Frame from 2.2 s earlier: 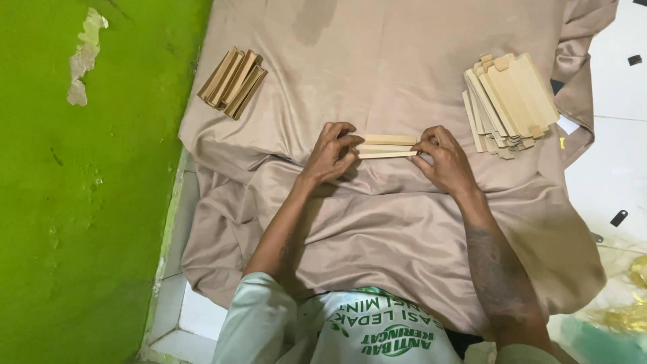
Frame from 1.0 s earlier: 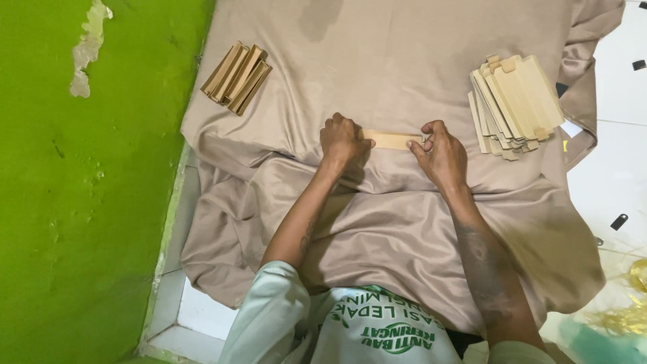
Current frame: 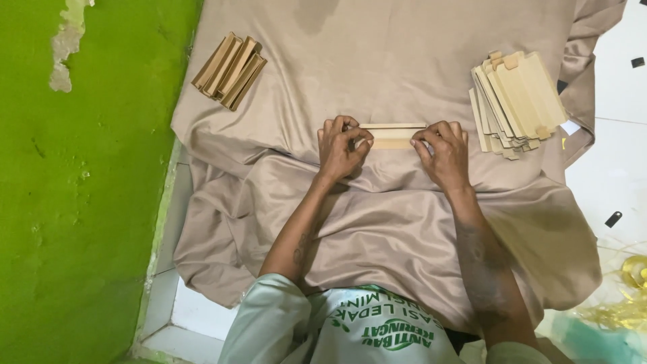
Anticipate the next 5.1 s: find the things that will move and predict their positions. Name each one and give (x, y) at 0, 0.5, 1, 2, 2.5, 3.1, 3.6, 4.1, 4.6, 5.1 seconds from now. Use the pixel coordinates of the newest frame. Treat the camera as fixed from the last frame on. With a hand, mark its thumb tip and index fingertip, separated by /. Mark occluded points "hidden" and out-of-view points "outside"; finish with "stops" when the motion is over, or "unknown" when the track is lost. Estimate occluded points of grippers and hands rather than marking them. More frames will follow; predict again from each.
left hand: (369, 145)/(368, 140) (369, 143)/(365, 142) (373, 143)/(363, 128) (381, 156)/(372, 143) (400, 138)/(402, 137) (404, 136)/(402, 134) (405, 143)/(406, 143) (408, 144)/(407, 142) stops
right hand: (413, 143)/(416, 141) (414, 144)/(426, 144) (412, 151)/(425, 136) (411, 152)/(415, 148) (422, 147)/(426, 134) (425, 148)/(430, 140) (425, 151)/(429, 141) (421, 155)/(417, 141) (422, 148)/(430, 145) (421, 150)/(424, 145)

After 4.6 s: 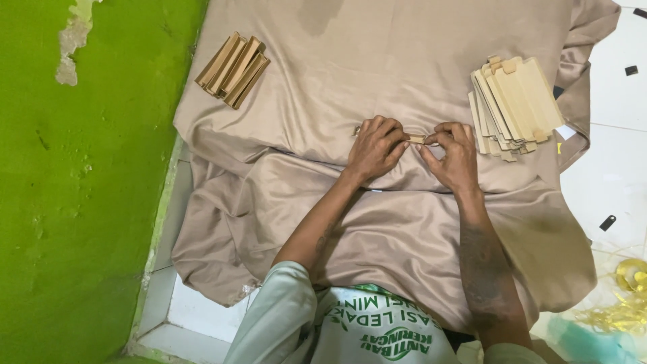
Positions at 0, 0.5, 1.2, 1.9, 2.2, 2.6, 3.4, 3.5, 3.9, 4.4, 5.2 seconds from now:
narrow brown cardboard box: (395, 135) (396, 135) (395, 136) (393, 136) (392, 135) (392, 135) (420, 124) (432, 138) (415, 138) (393, 135) (393, 134)
left hand: (409, 144)/(405, 142) (409, 146)/(407, 141) (408, 144)/(409, 134) (410, 145)/(409, 136) (409, 147)/(410, 132) (410, 147)/(406, 141) (403, 140)/(402, 133) (405, 141)/(404, 132) (394, 142)/(392, 123) (407, 145)/(399, 131) (409, 145)/(410, 131)
right hand: (421, 148)/(429, 145) (420, 150)/(423, 145) (421, 148)/(426, 139) (422, 143)/(421, 131) (419, 145)/(415, 135) (416, 147)/(414, 139) (398, 162)/(397, 152) (407, 159)/(402, 150) (444, 148)/(445, 129) (431, 145)/(430, 134) (426, 144)/(425, 140)

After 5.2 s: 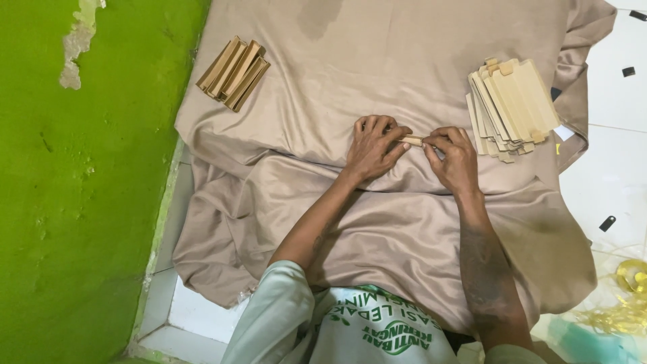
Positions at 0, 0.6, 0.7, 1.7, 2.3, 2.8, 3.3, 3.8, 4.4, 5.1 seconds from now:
narrow brown cardboard box: (392, 135) (391, 135) (390, 136) (396, 136) (399, 146) (406, 150) (388, 144) (224, 72) (244, 73) (244, 73)
left hand: (408, 146)/(408, 133) (407, 142)/(408, 137) (407, 141)/(408, 137) (411, 147)/(406, 133) (379, 146)/(381, 135) (392, 151)/(392, 142) (366, 144)/(362, 138) (223, 91)/(213, 86) (367, 161)/(350, 117) (431, 181)/(436, 140)
right hand: (425, 146)/(424, 142) (424, 146)/(432, 133) (428, 144)/(434, 129) (417, 149)/(423, 136) (406, 156)/(403, 142) (410, 156)/(410, 146) (413, 161)/(416, 137) (413, 164)/(419, 145) (417, 174)/(423, 151) (495, 132)/(505, 121)

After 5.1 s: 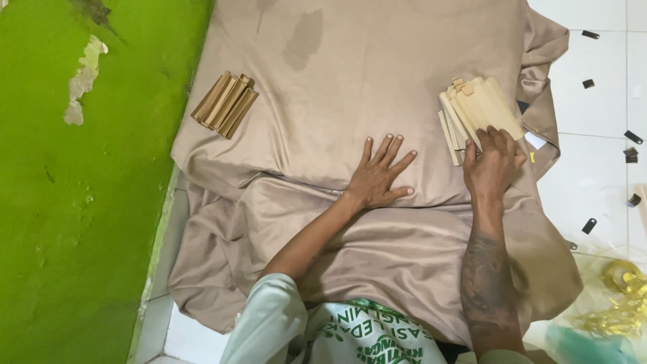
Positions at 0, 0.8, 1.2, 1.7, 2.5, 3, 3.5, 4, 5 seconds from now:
narrow brown cardboard box: (489, 114) (384, 141) (382, 144) (380, 140) stops
left hand: (413, 192)/(415, 153) (366, 169)/(378, 146) (363, 168)/(361, 147) (354, 147)/(347, 148) (372, 154)/(351, 144) (356, 149)/(360, 141) (375, 157)/(376, 154) (350, 158)/(350, 150) (358, 151)/(356, 142)
right hand: (469, 143)/(477, 133) (396, 160)/(392, 155) (403, 169)/(409, 156) (410, 154)/(413, 155) (394, 165)/(382, 156) (403, 157)/(409, 146) (396, 161)/(381, 154) (403, 161)/(403, 154) (398, 157)/(399, 147)

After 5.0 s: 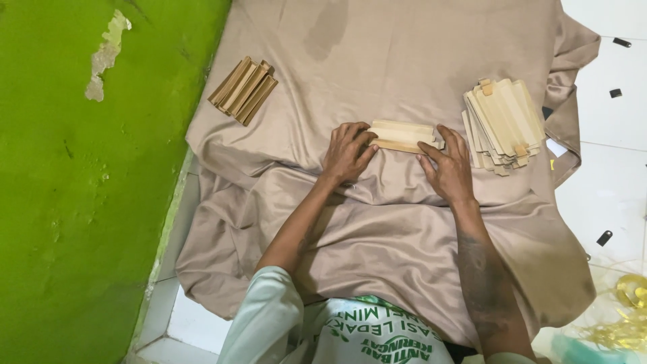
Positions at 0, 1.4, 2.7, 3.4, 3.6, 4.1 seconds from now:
narrow brown cardboard box: (402, 136) (403, 138) (399, 139) (401, 153) (408, 148) (404, 142)
left hand: (377, 147)/(376, 138) (385, 145)/(377, 141) (378, 133)/(367, 127) (390, 163)/(396, 141) (388, 148)/(386, 134) (390, 147)/(386, 146)
right hand: (417, 156)/(419, 146) (416, 151)/(432, 152) (420, 150)/(429, 147) (414, 158)/(410, 144) (417, 157)/(418, 153) (424, 150)/(419, 149)

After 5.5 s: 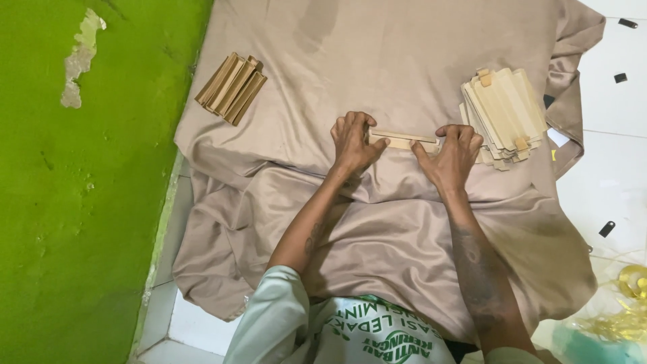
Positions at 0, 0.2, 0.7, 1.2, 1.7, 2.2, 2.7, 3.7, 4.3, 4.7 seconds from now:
left hand: (384, 144)/(373, 127) (387, 144)/(378, 125) (378, 142)/(380, 127) (388, 153)/(384, 145) (386, 149)/(385, 146) (387, 149)/(387, 143) (383, 145)/(382, 133) (418, 153)/(409, 150) (417, 154)/(412, 150) (416, 155)/(417, 141)
right hand: (417, 148)/(439, 137) (419, 146)/(439, 135) (431, 147)/(435, 135) (420, 155)/(421, 149) (412, 151)/(413, 149) (413, 151)/(415, 146) (426, 153)/(427, 140) (432, 150)/(432, 143) (424, 156)/(421, 151) (425, 155)/(425, 148)

